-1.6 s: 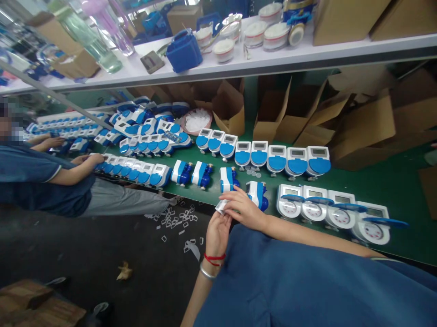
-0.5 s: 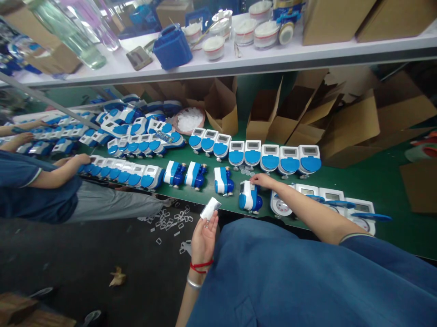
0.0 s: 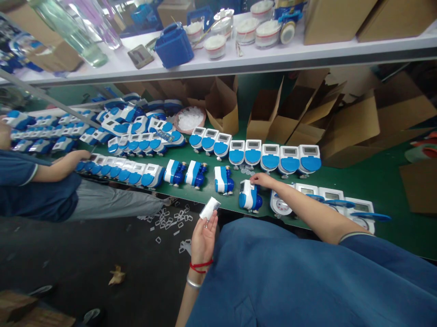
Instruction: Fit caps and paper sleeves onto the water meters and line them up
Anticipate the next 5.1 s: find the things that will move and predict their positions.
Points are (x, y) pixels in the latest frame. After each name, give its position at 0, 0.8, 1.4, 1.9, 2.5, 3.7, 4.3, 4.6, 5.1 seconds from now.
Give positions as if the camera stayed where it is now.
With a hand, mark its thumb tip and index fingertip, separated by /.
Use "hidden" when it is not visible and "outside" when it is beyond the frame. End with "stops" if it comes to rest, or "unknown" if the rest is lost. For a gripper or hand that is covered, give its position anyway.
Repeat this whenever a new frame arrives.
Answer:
white sticker backing strip: (210, 209) (212, 211) (210, 213) (211, 211) (212, 212) (209, 216) (204, 215) (197, 215) (189, 215)
left hand: (207, 218)/(207, 212) (210, 218)/(211, 211) (209, 221)/(208, 216) (210, 218)/(209, 213) (210, 220)/(210, 214) (211, 223)/(212, 214) (205, 219)/(207, 215) (196, 220)/(197, 216) (188, 220)/(189, 216)
right hand: (252, 183)/(251, 183) (253, 179)/(252, 180) (251, 183)/(251, 184) (252, 182)/(250, 183) (252, 184)/(251, 185) (219, 210)/(218, 208) (209, 208)/(208, 209) (214, 174)/(215, 176) (219, 168)/(220, 170)

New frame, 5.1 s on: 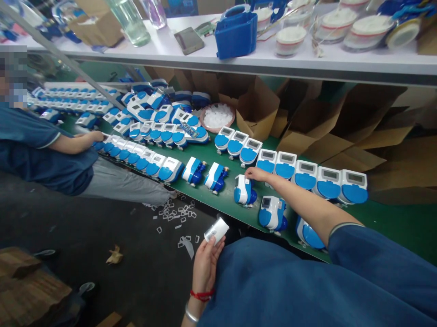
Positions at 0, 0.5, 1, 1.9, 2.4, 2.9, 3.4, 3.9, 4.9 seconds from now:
white sticker backing strip: (216, 231) (217, 227) (219, 225) (186, 213) (153, 206) (154, 193) (172, 192) stops
left hand: (216, 238)/(215, 231) (216, 233)/(215, 227) (218, 233)/(218, 227) (188, 222)/(195, 213) (155, 208)/(164, 205) (153, 193)/(162, 191) (166, 195)/(169, 191) (171, 193)/(173, 190) (168, 192)/(172, 189)
right hand: (247, 178)/(247, 179) (246, 177)/(246, 178) (249, 179)/(244, 174) (190, 217)/(189, 211) (156, 204)/(155, 201) (147, 200)/(145, 201) (217, 165)/(217, 167) (215, 165)/(217, 168) (217, 169)/(214, 164)

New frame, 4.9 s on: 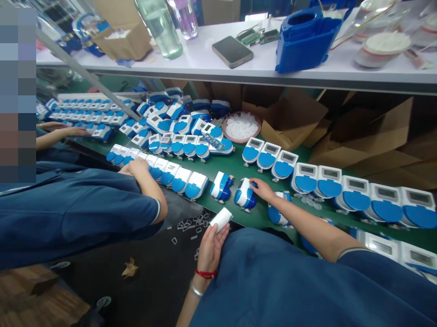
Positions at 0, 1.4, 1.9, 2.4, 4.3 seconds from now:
white sticker backing strip: (221, 220) hidden hidden (151, 196) (157, 191)
printed QR code label strip: (215, 143) (212, 142) (202, 162) hidden (199, 145)
right hand: (253, 187)/(250, 181) (207, 146)/(209, 145) (196, 159)/(197, 159) (197, 175)/(197, 177) (186, 138)/(193, 136)

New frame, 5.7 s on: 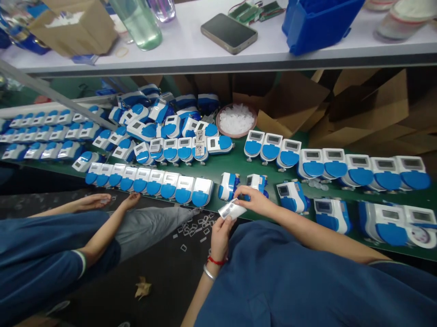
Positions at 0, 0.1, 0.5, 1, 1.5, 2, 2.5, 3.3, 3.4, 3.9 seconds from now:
white sticker backing strip: (232, 210) (236, 214) (242, 226) (239, 225) (235, 226) (222, 229) (212, 227) (211, 226) (211, 226) (213, 213)
left hand: (230, 217)/(231, 209) (234, 221)/(235, 213) (241, 231)/(240, 223) (240, 233)/(238, 223) (235, 232)/(234, 224) (223, 232)/(223, 225) (211, 233)/(211, 228) (210, 231)/(209, 226) (210, 231)/(210, 225) (212, 217)/(212, 211)
right hand: (237, 202)/(235, 200) (240, 207)/(238, 204) (246, 216)/(242, 215) (246, 217)/(242, 214) (240, 218)/(235, 217) (224, 217)/(222, 219) (229, 177)/(230, 179) (229, 177)/(229, 178) (229, 177)/(230, 178) (239, 183)/(237, 171)

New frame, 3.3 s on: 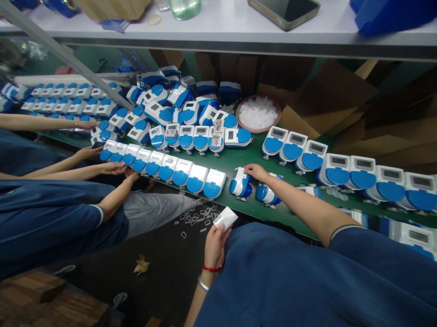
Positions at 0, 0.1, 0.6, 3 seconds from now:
white sticker backing strip: (225, 219) (226, 219) (229, 206) hidden
blue and white water meter: (268, 193) (268, 193) (268, 193) (276, 200)
blue and white water meter: (240, 183) (240, 183) (240, 183) (258, 182)
left hand: (224, 224)/(223, 218) (225, 224)/(224, 218) (229, 210)/(228, 204) (282, 197)/(268, 177)
right hand: (245, 172)/(245, 173) (245, 172)/(245, 173) (257, 180)/(255, 167) unknown

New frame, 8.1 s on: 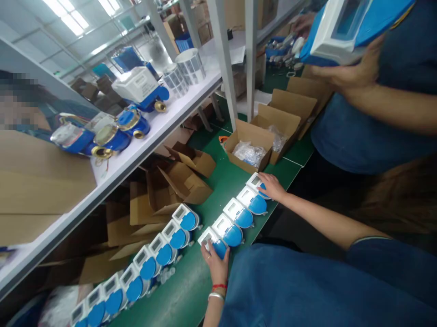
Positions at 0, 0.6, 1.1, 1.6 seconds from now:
left hand: (225, 249)/(209, 239) (209, 249)/(208, 240) (241, 252)/(233, 233) (226, 244)/(224, 231)
right hand: (259, 190)/(257, 177) (252, 207)/(246, 200) (249, 234)/(233, 228) (241, 221)/(229, 217)

